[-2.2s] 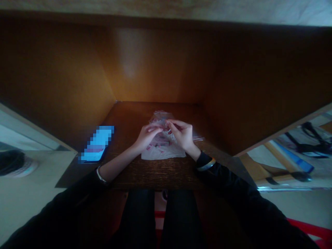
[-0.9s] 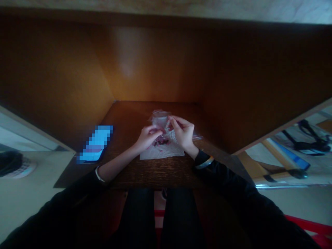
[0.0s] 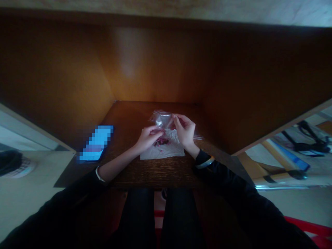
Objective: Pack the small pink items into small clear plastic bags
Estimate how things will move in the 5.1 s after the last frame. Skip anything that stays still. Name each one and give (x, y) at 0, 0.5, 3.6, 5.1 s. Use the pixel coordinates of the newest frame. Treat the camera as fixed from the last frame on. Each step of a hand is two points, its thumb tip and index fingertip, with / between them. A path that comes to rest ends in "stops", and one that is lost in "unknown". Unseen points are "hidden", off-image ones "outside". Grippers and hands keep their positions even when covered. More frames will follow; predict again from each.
small clear plastic bag: (164, 122) (166, 117) (187, 127) hidden
left hand: (163, 133)/(165, 132) (170, 128)/(170, 126) unknown
right hand: (173, 116)/(170, 116) (170, 130)/(170, 132) (181, 139)/(176, 141) (173, 114)/(171, 121)

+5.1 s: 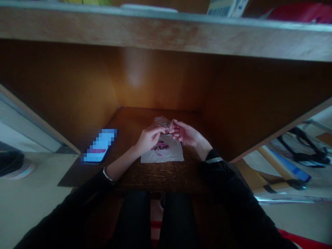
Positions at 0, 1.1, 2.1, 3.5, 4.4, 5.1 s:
small clear plastic bag: (168, 129) (168, 131) (167, 131) (164, 129) (168, 122) (174, 128)
left hand: (161, 131)/(167, 134) (161, 133)/(167, 138) (170, 132)/(169, 141) (162, 127)/(160, 135) (162, 131)/(169, 125) (168, 144)/(165, 133)
right hand: (173, 120)/(171, 127) (170, 127)/(167, 132) (168, 135)/(169, 137) (164, 127)/(165, 135) (168, 121)/(160, 128) (167, 131)/(170, 126)

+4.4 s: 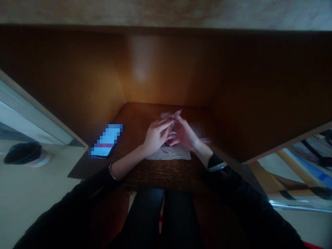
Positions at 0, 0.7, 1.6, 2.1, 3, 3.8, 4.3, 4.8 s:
small clear plastic bag: (175, 118) (182, 125) (187, 122) (182, 122) (177, 117) (172, 125) stops
left hand: (169, 127)/(177, 121) (175, 141)/(172, 130) (177, 135)/(176, 131) (172, 129)/(173, 135) (170, 125)/(168, 134) (167, 123)/(167, 131) (171, 127)/(172, 131) (173, 128)/(173, 132)
right hand: (175, 117)/(166, 124) (174, 128)/(176, 122) (181, 122)/(177, 119) (177, 122)/(173, 124) (172, 127)/(177, 132) (176, 123)/(176, 127) (172, 127)/(172, 129) (170, 128)/(172, 132)

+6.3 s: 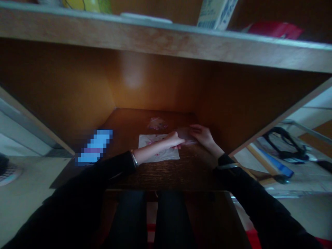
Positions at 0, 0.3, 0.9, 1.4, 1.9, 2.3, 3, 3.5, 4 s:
small clear plastic bag: (157, 124) (158, 120) (161, 111) (160, 122) (165, 131) (164, 132) (165, 131) (165, 127) (171, 127)
left hand: (187, 142)/(181, 144) (169, 122)/(166, 121) (159, 115)/(159, 118) (159, 127)/(165, 123) (168, 133)/(167, 137) (170, 135)/(170, 140) (165, 128)/(164, 134) (160, 130)/(161, 130) (160, 131)/(164, 130)
right hand: (189, 132)/(189, 127) (185, 132)/(182, 127) (169, 120)/(169, 124) (166, 123)/(165, 126) (164, 130)/(166, 134) (163, 127)/(166, 139) (165, 126)/(165, 132) (163, 127)/(166, 135) (161, 132)/(163, 139)

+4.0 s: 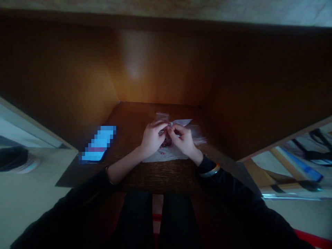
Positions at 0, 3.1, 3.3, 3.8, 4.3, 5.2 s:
small clear plastic bag: (179, 124) (171, 129) (171, 130) (176, 124) (182, 123) (178, 124)
left hand: (166, 128)/(171, 127) (175, 143)/(170, 127) (174, 142)/(171, 127) (175, 135)/(170, 128) (162, 124)/(164, 132) (158, 121)/(164, 125)
right hand: (167, 129)/(170, 137) (179, 116)/(163, 117) (170, 123)/(164, 123) (174, 120)/(171, 124) (185, 116)/(177, 125) (182, 115)/(173, 126)

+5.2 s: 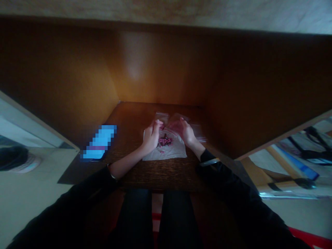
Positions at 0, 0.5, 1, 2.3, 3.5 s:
small clear plastic bag: (177, 123) (175, 123) (179, 123) (171, 117) (169, 127)
left hand: (157, 120)/(163, 125) (158, 120)/(164, 125) (158, 119)/(164, 125) (165, 123)/(165, 127) (166, 124)/(167, 131)
right hand: (181, 115)/(172, 126) (177, 119)/(169, 126) (183, 117)/(172, 126) (169, 124)/(172, 129) (167, 127)/(168, 132)

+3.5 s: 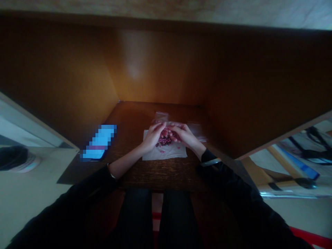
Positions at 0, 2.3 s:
small clear plastic bag: (169, 127) (191, 130)
left hand: (166, 123)/(167, 130) (161, 121)/(153, 118)
right hand: (167, 126)/(168, 132) (184, 127)/(190, 128)

